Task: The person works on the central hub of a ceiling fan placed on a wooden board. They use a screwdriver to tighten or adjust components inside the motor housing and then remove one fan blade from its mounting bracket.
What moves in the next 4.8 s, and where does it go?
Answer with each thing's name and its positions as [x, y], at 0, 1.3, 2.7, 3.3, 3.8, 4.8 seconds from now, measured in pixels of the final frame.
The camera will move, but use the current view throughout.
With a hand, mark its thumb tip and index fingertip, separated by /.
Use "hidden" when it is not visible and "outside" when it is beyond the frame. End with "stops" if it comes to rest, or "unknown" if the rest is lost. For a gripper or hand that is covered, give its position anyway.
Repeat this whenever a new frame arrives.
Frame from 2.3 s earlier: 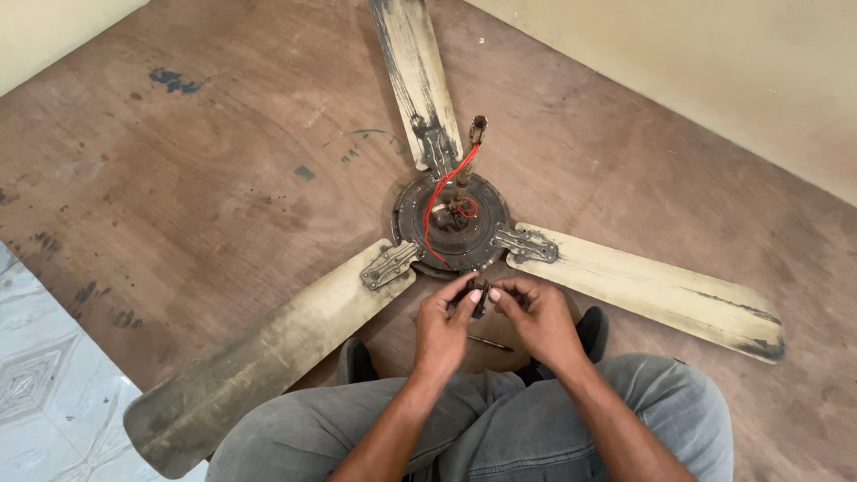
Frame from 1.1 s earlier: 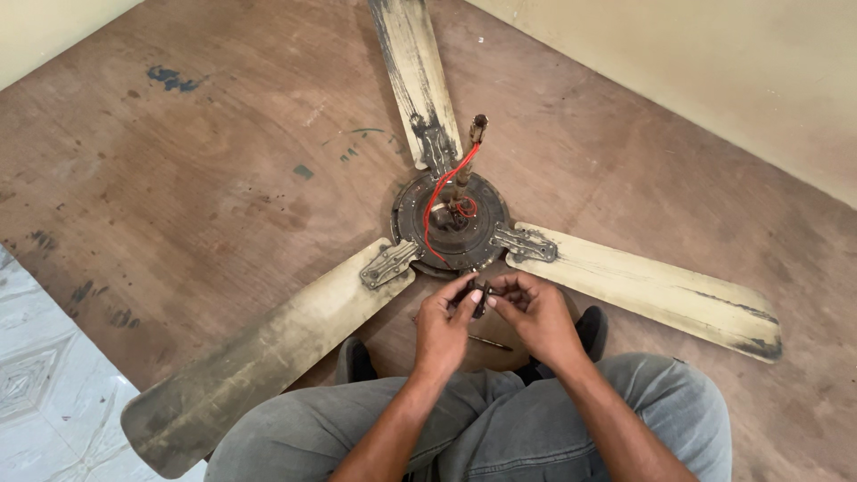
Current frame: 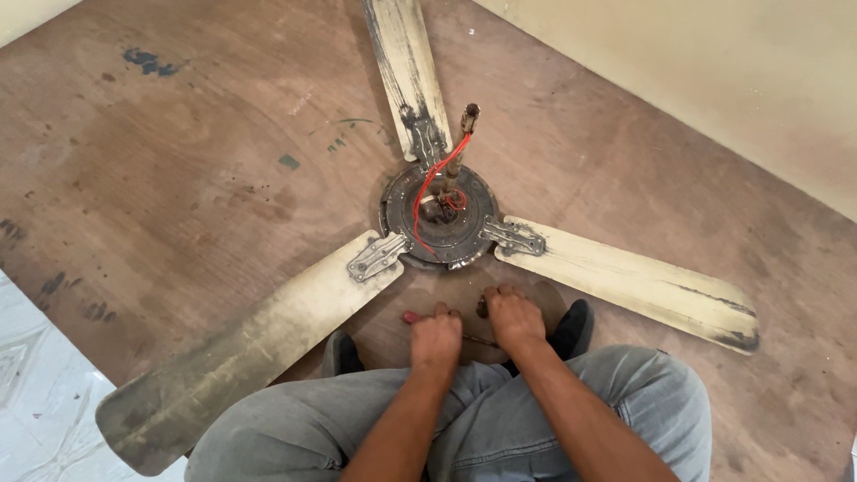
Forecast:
red-handled screwdriver: [426, 323] hidden [426, 172] [444, 195] [434, 207] [424, 217]
three-blade ceiling fan with downrod: [439, 214] [425, 202] [414, 207] stops
left hand: [449, 326]/[449, 322] [469, 328]/[474, 321] [383, 227]/[350, 223] [371, 257]/[346, 249] [368, 257]/[343, 251] [370, 260]/[340, 256]
right hand: [498, 307]/[491, 296] [467, 116]/[462, 85] [462, 183]/[469, 157] [462, 203]/[469, 169] [456, 211]/[454, 191] [440, 219]/[443, 202]

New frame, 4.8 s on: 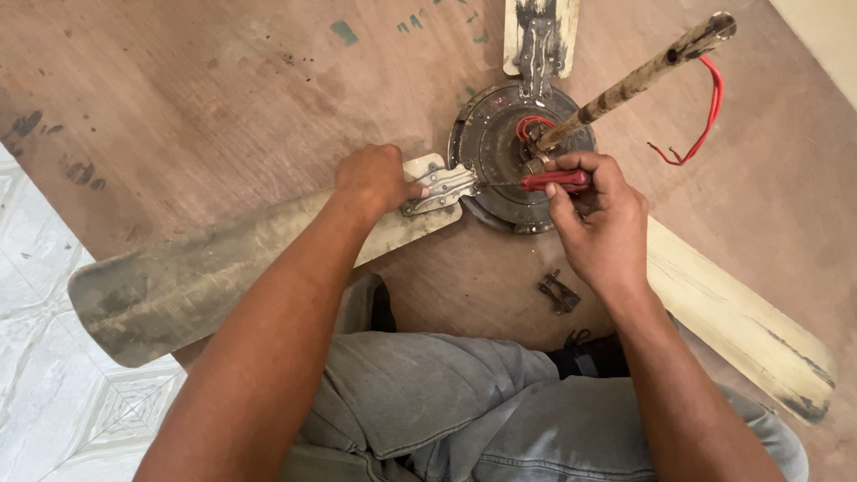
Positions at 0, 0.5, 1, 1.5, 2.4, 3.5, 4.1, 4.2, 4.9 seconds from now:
red-handled screwdriver: [541, 182] [529, 184] [518, 186] [511, 197] [536, 186] [487, 169] [496, 172] [497, 173] [509, 178]
three-blade ceiling fan with downrod: [521, 157] [525, 158] [536, 151] [532, 165] [532, 171] [561, 179] [561, 179] [561, 179] [550, 172]
left hand: [428, 198]/[390, 181] [426, 196]/[393, 179] [427, 194]/[398, 177] [429, 205]/[403, 186] [427, 204]/[399, 186] [493, 186]/[499, 134] [502, 180]/[515, 143] [501, 171]/[515, 137] [508, 190]/[525, 159]
right hand: [552, 184]/[564, 161] [542, 191]/[554, 133] [511, 202]/[529, 161] [507, 206]/[520, 173] [532, 193]/[553, 165] [590, 173]/[677, 103] [603, 147]/[666, 60] [602, 148]/[672, 58] [575, 135]/[587, 104]

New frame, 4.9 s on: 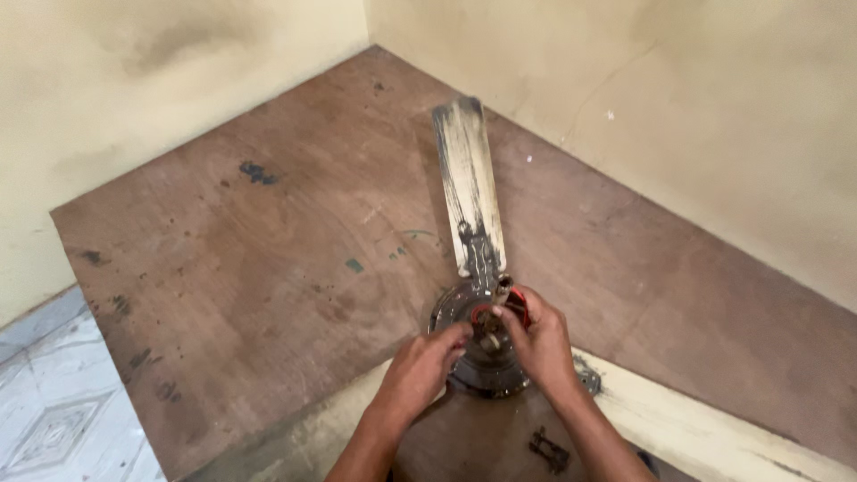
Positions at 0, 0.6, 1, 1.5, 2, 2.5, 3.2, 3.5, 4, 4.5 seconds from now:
left hand: [459, 353]/[466, 330] [462, 346]/[463, 321] [463, 346]/[464, 314] [453, 342]/[462, 314] [449, 345]/[454, 320] [442, 341]/[456, 316] [450, 346]/[459, 317] stops
right hand: [497, 309]/[501, 289] [496, 301]/[503, 281] [496, 309]/[515, 270] [536, 399]/[565, 350] [517, 459]/[522, 424] [507, 449]/[513, 411] [561, 387]/[549, 359] [565, 389]/[557, 358] stops

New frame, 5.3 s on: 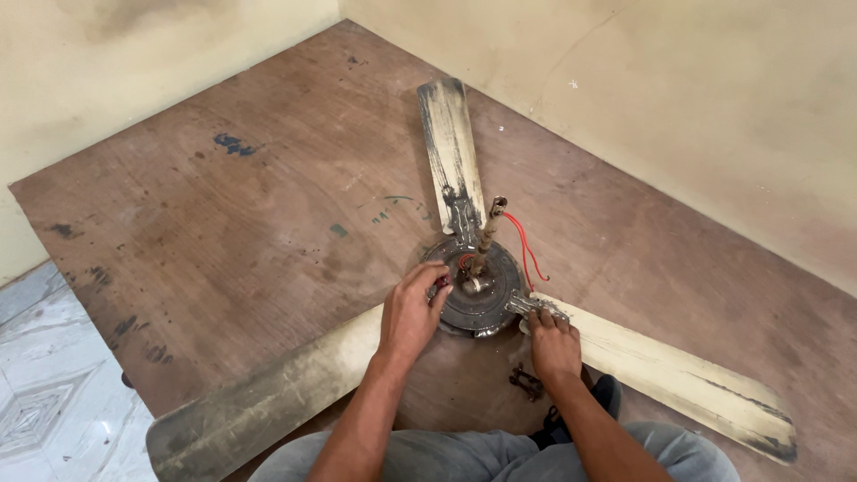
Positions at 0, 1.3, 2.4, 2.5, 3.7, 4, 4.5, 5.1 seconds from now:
left hand: [450, 288]/[446, 266] [448, 288]/[449, 264] [448, 287]/[441, 265] [447, 286]/[443, 263] [433, 286]/[427, 265] [444, 285]/[444, 260] [445, 291]/[443, 267] [444, 288]/[449, 260]
right hand: [543, 337]/[535, 310] [543, 337]/[534, 311] [544, 337]/[535, 311] [544, 337]/[535, 311] [512, 432]/[555, 406] [497, 373]/[529, 368] [543, 338]/[535, 306] [540, 338]/[535, 312]

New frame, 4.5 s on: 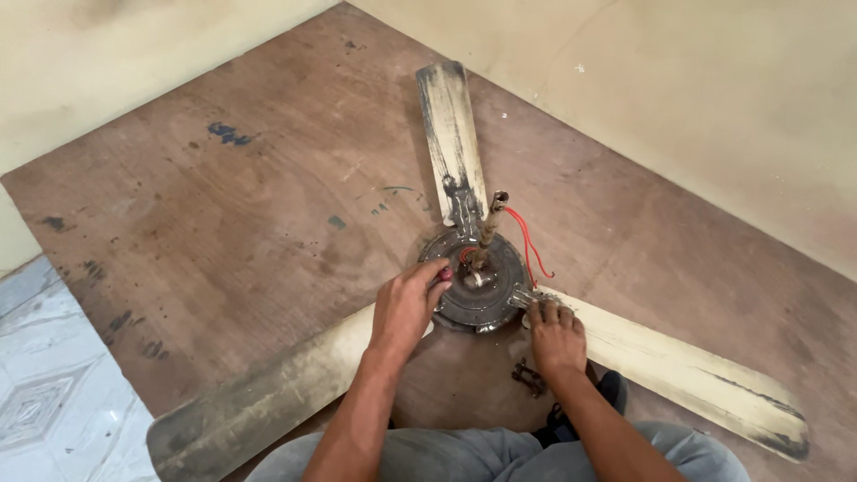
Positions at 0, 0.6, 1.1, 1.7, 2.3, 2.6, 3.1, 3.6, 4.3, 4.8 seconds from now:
left hand: [445, 286]/[444, 261] [445, 283]/[450, 254] [451, 285]/[450, 249] [430, 277]/[437, 248] [450, 282]/[450, 262] [446, 277]/[448, 258] [450, 281]/[450, 260] [447, 282]/[448, 262] [451, 281]/[453, 258] [456, 286]/[457, 266]
right hand: [544, 332]/[536, 299] [541, 332]/[536, 305] [505, 354]/[505, 315] [497, 365]/[499, 325] [495, 370]/[498, 327] stops

